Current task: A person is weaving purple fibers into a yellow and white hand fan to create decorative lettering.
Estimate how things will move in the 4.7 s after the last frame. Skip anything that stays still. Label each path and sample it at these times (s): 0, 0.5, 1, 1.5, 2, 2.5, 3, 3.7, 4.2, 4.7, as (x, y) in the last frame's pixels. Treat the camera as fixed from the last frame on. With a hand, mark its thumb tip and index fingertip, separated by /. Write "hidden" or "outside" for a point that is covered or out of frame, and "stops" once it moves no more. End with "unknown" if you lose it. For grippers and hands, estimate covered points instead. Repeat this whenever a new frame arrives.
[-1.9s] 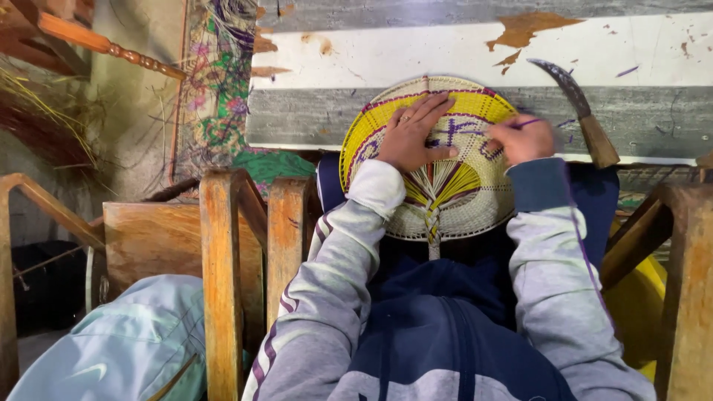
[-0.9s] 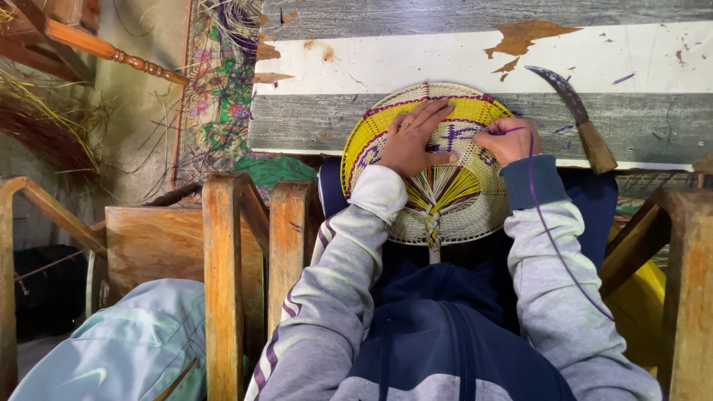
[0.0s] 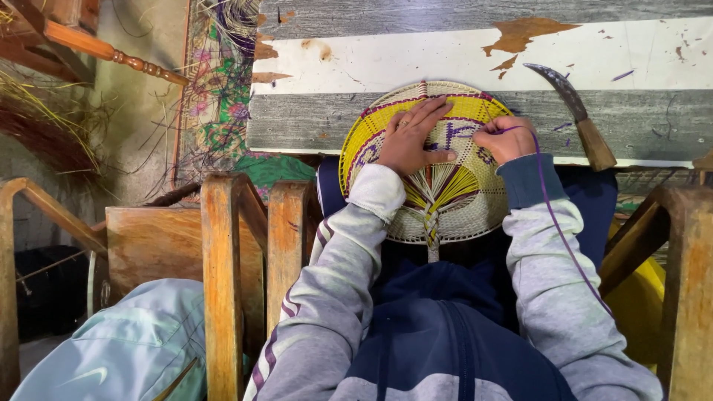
long purple fiber strand: (547, 203) (543, 203) (538, 209) (534, 217) (480, 228) (484, 195) (550, 215) (463, 225) (451, 253) (448, 259)
thin wooden weaving pick: hidden hidden hidden hidden hidden hidden hidden hidden (497, 297) (480, 298)
left hand: (458, 160)/(451, 105) (458, 159)/(453, 106) (450, 138)/(455, 102) (454, 135)/(452, 103) (450, 134)/(454, 101) (451, 133)/(451, 96) (451, 137)/(454, 92) (373, 209)/(375, 210) (434, 256)/(434, 260) (444, 267)/(438, 262)
right hand: (473, 137)/(482, 135) (475, 136)/(484, 136) (476, 138)/(482, 138) (467, 140)/(474, 136) (463, 146)/(475, 155) (484, 130)/(477, 137) (495, 108)/(495, 110) (511, 240)/(505, 228) (481, 259)/(479, 252) (458, 261)/(457, 255)

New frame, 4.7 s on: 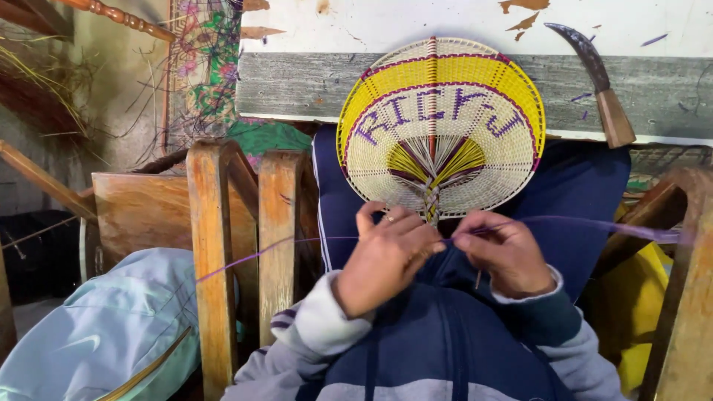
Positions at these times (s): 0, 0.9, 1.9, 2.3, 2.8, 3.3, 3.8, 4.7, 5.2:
long purple fiber strand: (448, 238) (313, 253) (288, 222) (294, 209) (291, 213) (292, 214) (291, 214) (291, 213) (289, 208)
thin wooden weaving pick: (479, 278) (490, 263) (555, 157) (578, 119) (589, 107) (593, 102) (588, 94) (585, 108) hidden
left hand: (444, 247)/(437, 241) (453, 225)/(443, 224) (448, 104)/(434, 106) (452, 103)/(440, 89) (457, 98)/(440, 81) (459, 99)/(440, 80) (459, 99)/(439, 79) (453, 100)/(439, 81) (462, 62)/(450, 73)
right hand: (458, 239)/(458, 233) (464, 220)/(469, 213) (523, 125)/(526, 131) (486, 100)/(498, 104) (482, 99)/(494, 103) (481, 100)/(496, 112) (485, 96)/(499, 109) (481, 102)/(496, 99) (480, 99)/(493, 98)

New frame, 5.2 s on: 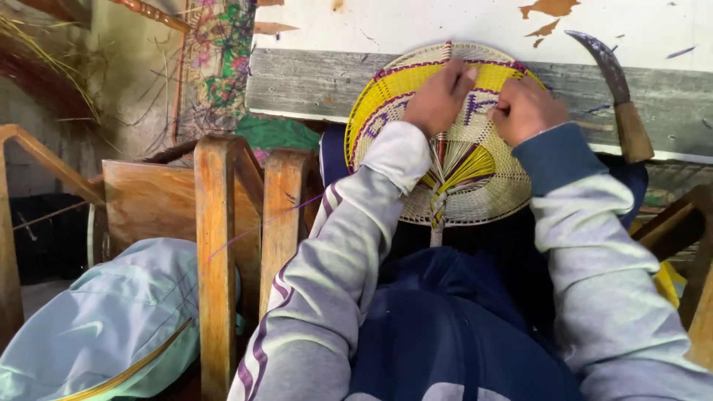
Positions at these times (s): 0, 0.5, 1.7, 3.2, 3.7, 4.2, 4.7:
thin wooden weaving pick: hidden hidden (567, 120) (582, 126) stops
left hand: (478, 71)/(465, 82) (490, 105)/(484, 108) (473, 117)/(467, 114) (452, 97)/(449, 94) (451, 96)/(449, 94) (467, 97)/(457, 93) (466, 99)/(456, 98)
right hand: (493, 109)/(507, 109) (502, 90)/(503, 90) (471, 115)/(479, 107) (490, 114)/(502, 107) stops

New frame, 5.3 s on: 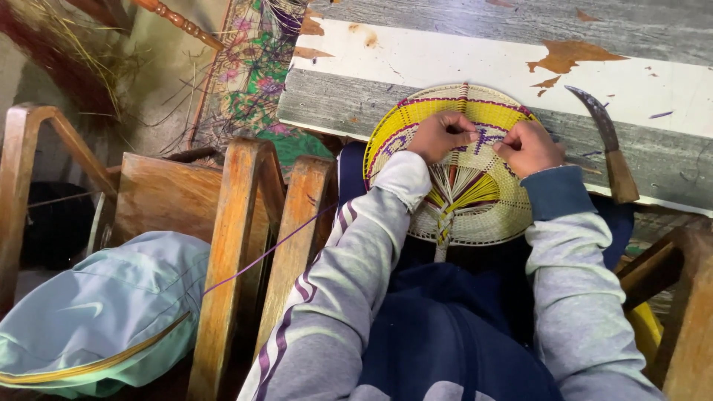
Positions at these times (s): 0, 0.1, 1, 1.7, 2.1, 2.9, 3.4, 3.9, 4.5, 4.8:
thin wooden weaving pick: (579, 168) (580, 168) hidden (576, 165) hidden hidden hidden (592, 170) stops

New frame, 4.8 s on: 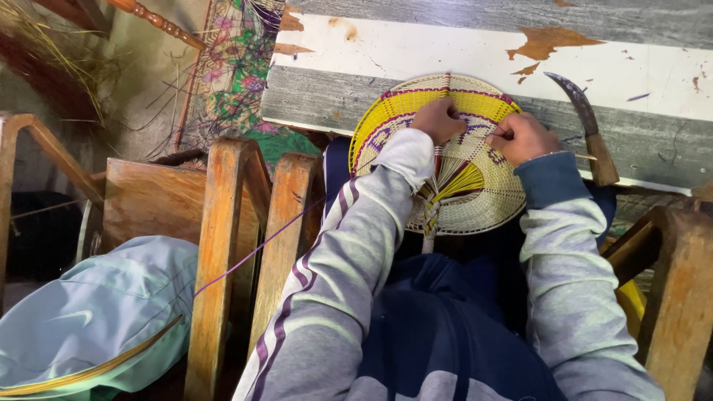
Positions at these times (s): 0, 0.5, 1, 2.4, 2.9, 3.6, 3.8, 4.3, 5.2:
long purple fiber strand: (299, 216) (300, 216) (298, 215) (295, 192) (299, 181) (328, 136) (328, 135) (329, 135) (336, 130)
thin wooden weaving pick: (577, 156) (578, 155) hidden hidden hidden hidden (568, 160) (563, 162) (566, 154)
left hand: (464, 126)/(456, 120) (461, 127)/(457, 121) (465, 131)/(456, 122) (470, 127)/(478, 130) (478, 126)/(474, 126) (459, 126)/(461, 126) (458, 125)/(459, 125) (458, 125)/(457, 127) (461, 128)/(460, 107)
right hand: (488, 139)/(500, 137) (489, 137)/(498, 136) (493, 139)/(508, 136) (501, 130)/(513, 147) (496, 132)/(518, 131) (489, 139)/(496, 137) (483, 142)/(490, 140) (480, 141)/(487, 140) (470, 139)/(484, 140)

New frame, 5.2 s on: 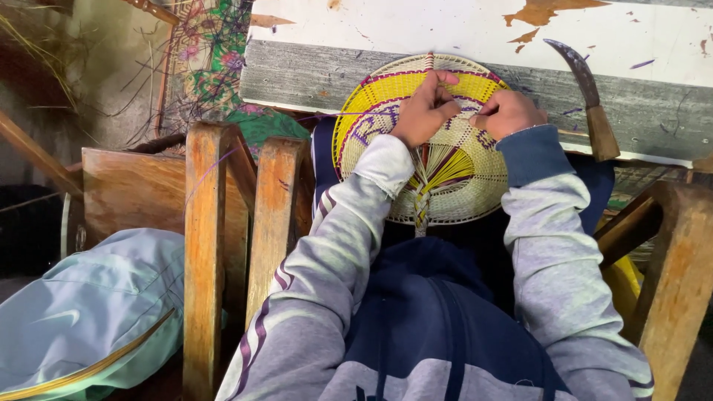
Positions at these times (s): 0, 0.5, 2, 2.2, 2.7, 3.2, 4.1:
long purple fiber strand: (323, 115) (328, 114) (328, 112) (330, 111) (331, 111) (332, 113) (349, 95)
left hand: (458, 108)/(456, 84) (462, 111)/(457, 90) (458, 114)/(460, 78) (458, 114)/(460, 78) (457, 114)/(466, 84) (449, 110)/(455, 88) (465, 138)/(450, 88)

